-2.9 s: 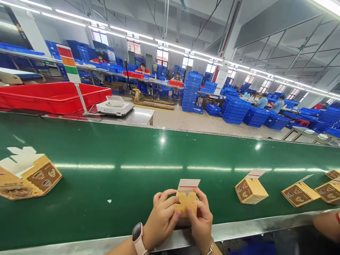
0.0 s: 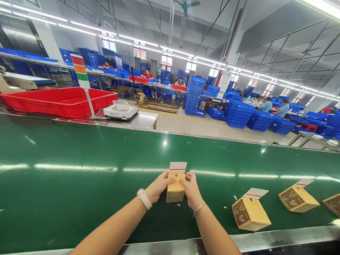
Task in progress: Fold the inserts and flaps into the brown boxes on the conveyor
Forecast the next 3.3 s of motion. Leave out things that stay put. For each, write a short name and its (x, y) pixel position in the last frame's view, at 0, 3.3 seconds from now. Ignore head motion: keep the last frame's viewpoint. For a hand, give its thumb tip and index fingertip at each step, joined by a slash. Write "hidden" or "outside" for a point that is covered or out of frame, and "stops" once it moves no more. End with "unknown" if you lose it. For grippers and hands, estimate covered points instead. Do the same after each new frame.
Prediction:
brown printed carton: (176, 188) (273, 182)
right hand: (180, 180)/(185, 175) (164, 185)/(149, 179)

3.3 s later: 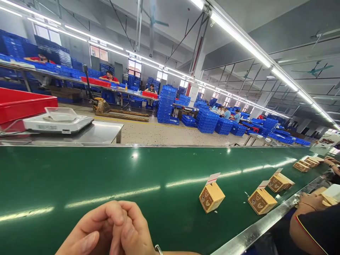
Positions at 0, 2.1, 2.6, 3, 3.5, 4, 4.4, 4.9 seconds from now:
right hand: (124, 221)/(102, 216) (151, 245)/(105, 230) (158, 231)/(105, 230) (146, 241)/(94, 245) (187, 168)/(161, 174) (179, 179)/(150, 179) (175, 207)/(143, 187) (172, 234)/(143, 189)

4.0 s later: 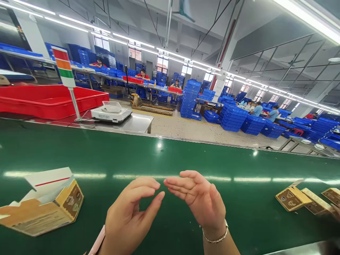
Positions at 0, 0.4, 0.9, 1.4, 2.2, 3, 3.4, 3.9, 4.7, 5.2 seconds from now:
brown printed carton: (49, 205) (49, 205) (49, 205) (49, 205) (49, 205) (49, 205) (49, 205) (49, 205) (49, 205) (206, 199)
left hand: (156, 190)/(154, 194) (156, 189)/(153, 196) (154, 190)/(142, 216) (152, 193)/(141, 222) (160, 196)/(149, 222) (155, 190)/(144, 219) (145, 187)/(127, 215) (152, 194)/(144, 218) (170, 193)/(177, 198) (191, 211)/(198, 194)
right hand: (211, 181)/(182, 175) (209, 210)/(176, 181) (206, 238)/(175, 182) (205, 235)/(175, 183) (218, 217)/(188, 179) outside/(171, 188) (199, 231)/(178, 185) (201, 234)/(178, 181) (216, 186)/(215, 186) (199, 217)/(189, 201)

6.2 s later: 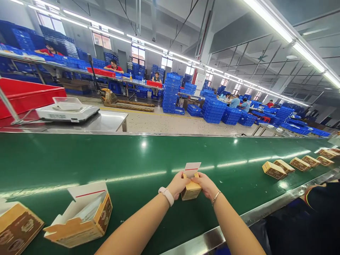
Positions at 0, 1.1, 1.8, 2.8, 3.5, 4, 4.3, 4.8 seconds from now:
brown printed carton: (191, 186) (269, 181) stops
brown printed carton: (82, 216) (138, 200) (154, 197) (225, 190) stops
brown printed carton: (17, 227) (17, 227) (17, 227) (17, 227) (17, 227) (142, 206) (152, 202) (177, 200)
left hand: (192, 179)/(191, 174) (128, 205)/(137, 188) (148, 192)/(151, 183) (102, 219)/(86, 206) (133, 218)/(129, 214) (145, 214)/(146, 192) (159, 199)/(165, 183) (173, 193)/(178, 181)
right hand: (188, 179)/(189, 175) (131, 224)/(126, 202) (159, 187)/(165, 181) (182, 189)/(190, 179) (149, 216)/(151, 210) (165, 205)/(157, 189) (164, 203)/(163, 181) (183, 186)/(179, 195)

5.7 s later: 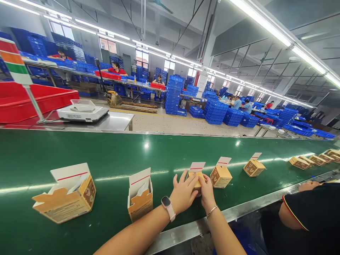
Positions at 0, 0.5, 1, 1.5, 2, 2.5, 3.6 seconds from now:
brown printed carton: (196, 181) (214, 176) stops
brown printed carton: (140, 198) (156, 193) (166, 189) (177, 188) (181, 184) stops
brown printed carton: (68, 198) (68, 198) (68, 198) (68, 198) (138, 185) (152, 182) (173, 179)
brown printed carton: hidden outside outside outside outside outside (81, 194)
left hand: (194, 192)/(199, 180) (149, 206)/(142, 187) (162, 187)/(157, 182) (173, 185)/(171, 178) (132, 191)/(131, 177) (148, 179)/(149, 182) (82, 193)/(71, 179)
right hand: (199, 176)/(202, 175) (161, 202)/(161, 179) (169, 184)/(172, 185) (183, 180)/(187, 176) (142, 193)/(147, 171) (154, 175)/(153, 177) (109, 222)/(115, 190)

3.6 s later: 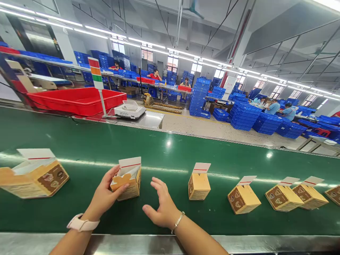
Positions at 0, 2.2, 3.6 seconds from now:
brown printed carton: (127, 182) (199, 189) (224, 193)
brown printed carton: (37, 177) (130, 186) (196, 211)
left hand: (126, 180)/(119, 166) (139, 190)/(136, 172) (186, 217)/(192, 195)
right hand: (142, 212)/(148, 184) (202, 195)/(207, 174) (202, 220)/(192, 224)

